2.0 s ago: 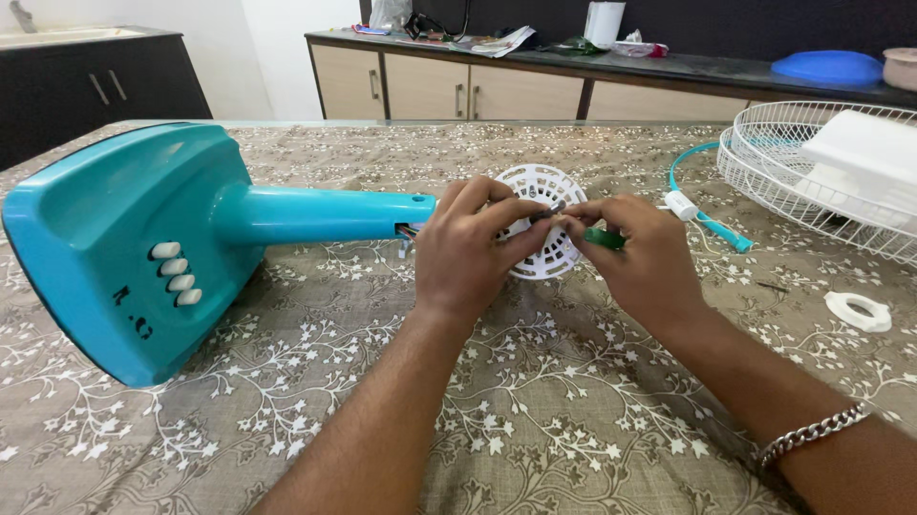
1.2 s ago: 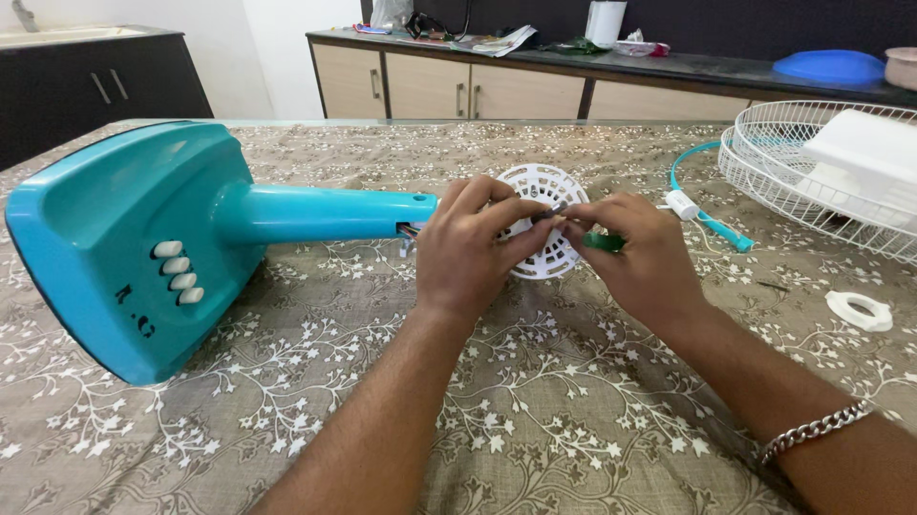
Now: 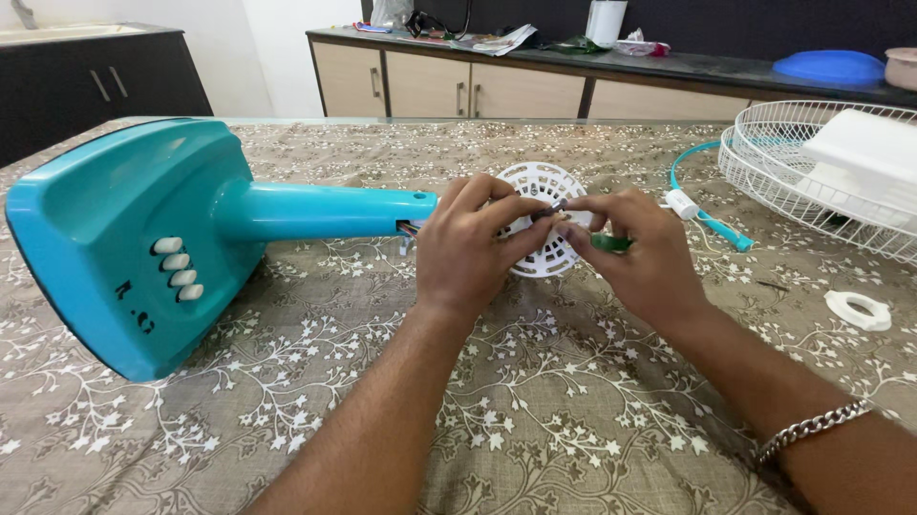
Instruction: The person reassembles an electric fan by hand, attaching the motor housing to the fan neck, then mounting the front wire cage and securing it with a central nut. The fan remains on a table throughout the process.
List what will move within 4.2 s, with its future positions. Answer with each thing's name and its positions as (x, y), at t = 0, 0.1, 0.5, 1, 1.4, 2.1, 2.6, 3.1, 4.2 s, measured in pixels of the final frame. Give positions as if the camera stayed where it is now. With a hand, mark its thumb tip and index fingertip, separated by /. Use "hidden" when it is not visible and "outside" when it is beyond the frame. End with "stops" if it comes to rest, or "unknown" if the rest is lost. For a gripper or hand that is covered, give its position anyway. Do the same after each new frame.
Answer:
green screwdriver: (610, 243) (616, 231) (654, 175) (630, 166) (629, 174) (602, 184) (592, 189) stops
right hand: (565, 237)/(574, 218) (564, 235)/(573, 217) (650, 156)/(633, 130) (640, 153)/(641, 138) (625, 168)/(633, 157) (594, 186)/(623, 134) (608, 185)/(606, 150) (606, 194)/(612, 154) (603, 194)/(614, 142)

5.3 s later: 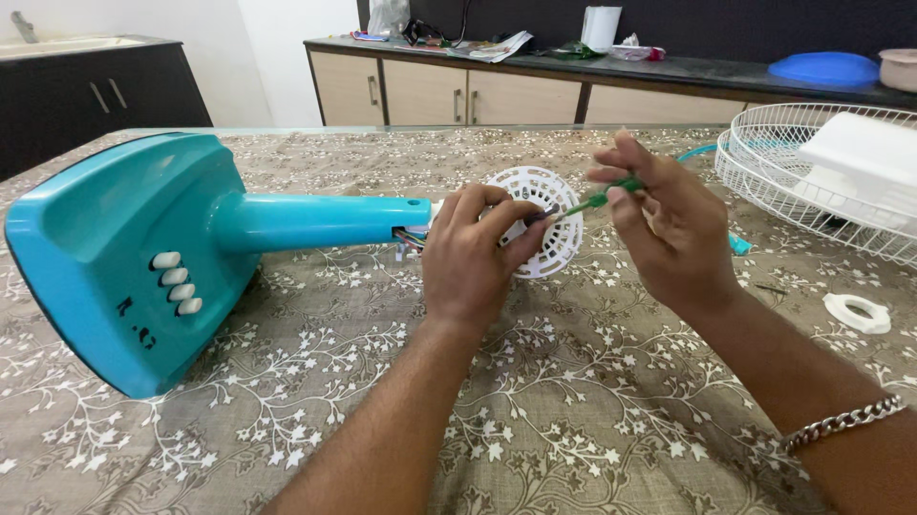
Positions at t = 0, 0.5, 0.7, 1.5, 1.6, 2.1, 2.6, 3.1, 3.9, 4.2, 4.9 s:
green screwdriver: (598, 200) (590, 201) (590, 194) (588, 208) (595, 203) (672, 205) (707, 272) (639, 237) (612, 217) (609, 225) (610, 238)
left hand: (548, 227)/(531, 215) (548, 228)/(529, 216) (548, 228)/(530, 216) (546, 228)/(528, 212) (546, 229)/(528, 213) (549, 225)/(531, 213) (549, 225)/(530, 212) (546, 220)/(529, 208) (515, 270)/(474, 163) (504, 266)/(475, 167) (497, 275)/(473, 166)
right hand: (611, 198)/(615, 144) (594, 203)/(593, 157) (596, 205)/(603, 148) (573, 221)/(593, 160) (574, 218)/(603, 162) (645, 222)/(653, 239) (684, 305)/(699, 302) (629, 247)/(609, 265) (582, 209)/(575, 225) (578, 222)/(577, 227) (582, 233)/(566, 245)

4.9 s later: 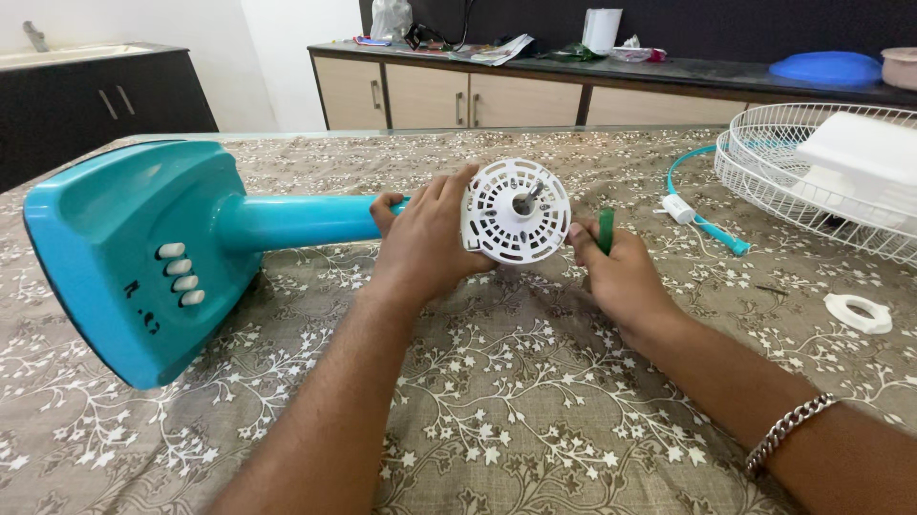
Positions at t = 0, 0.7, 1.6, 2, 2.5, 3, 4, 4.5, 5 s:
green screwdriver: (605, 236) (605, 238) (610, 235) (630, 226) (574, 261) (567, 254) (572, 264) (565, 254) (644, 201)
left hand: (494, 273)/(469, 167) (490, 277)/(472, 178) (543, 276)/(470, 162) (544, 278)/(470, 166) (545, 275)/(474, 165) (545, 271)/(478, 169) (535, 277)/(478, 173) (537, 277)/(478, 174) (541, 281)/(474, 169)
right hand: (577, 231)/(562, 243) (572, 234)/(554, 234) (578, 230)/(560, 234) (578, 221)/(580, 213) (535, 252)/(536, 235) (531, 249)/(530, 230) (531, 261)/(528, 245) (525, 249)/(527, 233) (669, 161)/(643, 180)

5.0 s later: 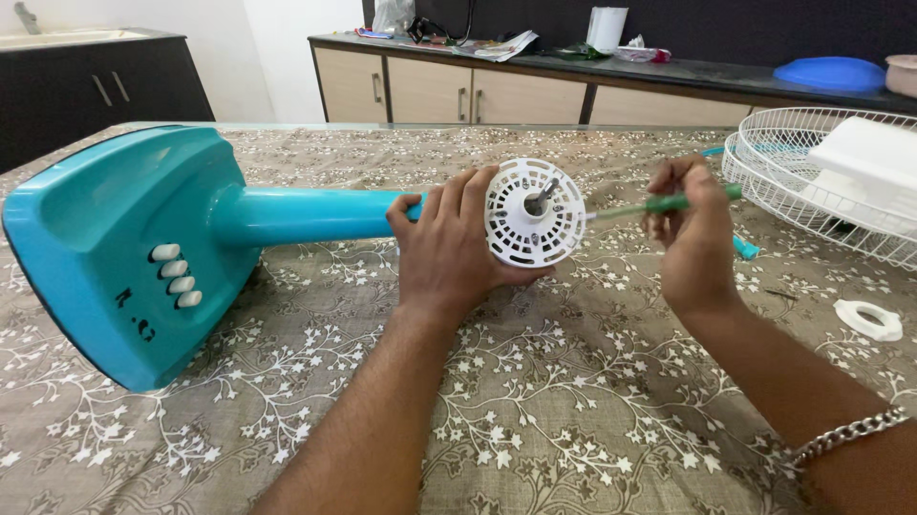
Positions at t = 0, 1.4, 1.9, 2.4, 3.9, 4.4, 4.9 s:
green screwdriver: (663, 205) (617, 207) (606, 208) (607, 210) (592, 215) (560, 215) (564, 214)
right hand: (692, 165)/(662, 183) (607, 201)/(607, 197) (602, 201)/(597, 182) (603, 202)/(596, 188) (574, 215)/(578, 202) (556, 223)/(556, 172) (569, 221)/(578, 169)

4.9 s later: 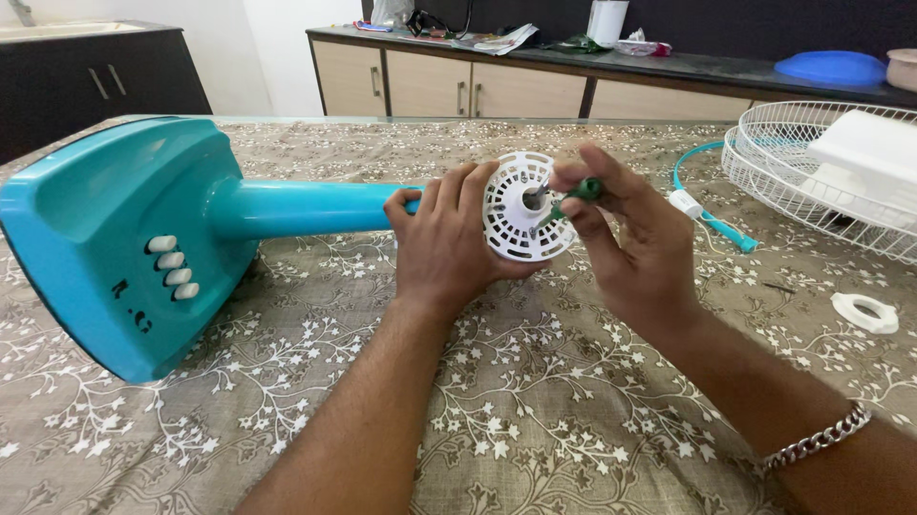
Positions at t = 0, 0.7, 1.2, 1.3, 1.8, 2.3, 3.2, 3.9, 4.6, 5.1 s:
green screwdriver: (565, 206) (560, 214) (575, 214) (572, 214) (556, 216) (565, 218) (555, 185) (554, 179) (553, 176) (615, 167)
left hand: (548, 276)/(486, 163) (546, 272)/(490, 161) (543, 271)/(492, 165) (545, 271)/(493, 165) (543, 268)/(493, 163) (538, 273)/(485, 158) (533, 277)/(492, 140) (533, 261)/(493, 142) (531, 261)/(492, 144) (544, 265)/(482, 137)
right hand: (570, 212)/(579, 159) (554, 232)/(557, 191) (576, 219)/(585, 170) (564, 220)/(572, 182) (539, 229)/(542, 193) (560, 234)/(571, 180) (554, 197)/(574, 128) (544, 187)/(565, 134) (540, 189)/(552, 121) (592, 153)/(632, 85)

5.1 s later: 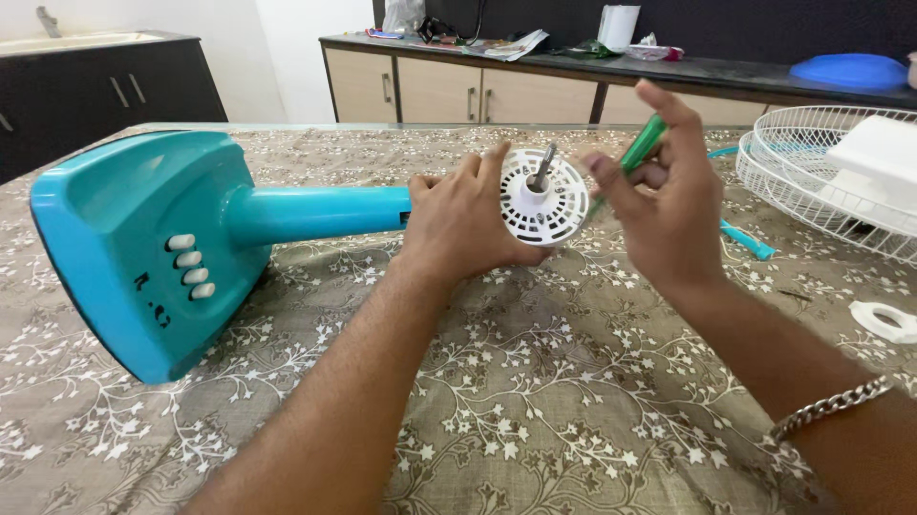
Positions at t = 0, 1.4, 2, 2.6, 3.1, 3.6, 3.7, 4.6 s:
teal table fan body: (245, 217) (251, 200) (255, 200) (251, 202) (251, 204) (251, 201) (253, 201) (260, 199)
green screwdriver: (623, 170) hidden (671, 274) stops
white plastic motor housing: (877, 164) (877, 164) (877, 164) (904, 151) (913, 145) (916, 53) (861, 62) (649, 188)
left hand: (552, 267)/(493, 141) (535, 290)/(522, 163) (547, 289)/(515, 166) (544, 295)/(514, 171) (544, 294)/(512, 173) (548, 294)/(516, 169) (551, 291)/(514, 164) (518, 309)/(534, 187)
right hand: (600, 157)/(640, 90) (574, 267)/(585, 225) (723, 185)/(730, 182) (870, 185)/outside (897, 155)/outside outside (885, 92)/(891, 96) (654, 196)/(682, 170)

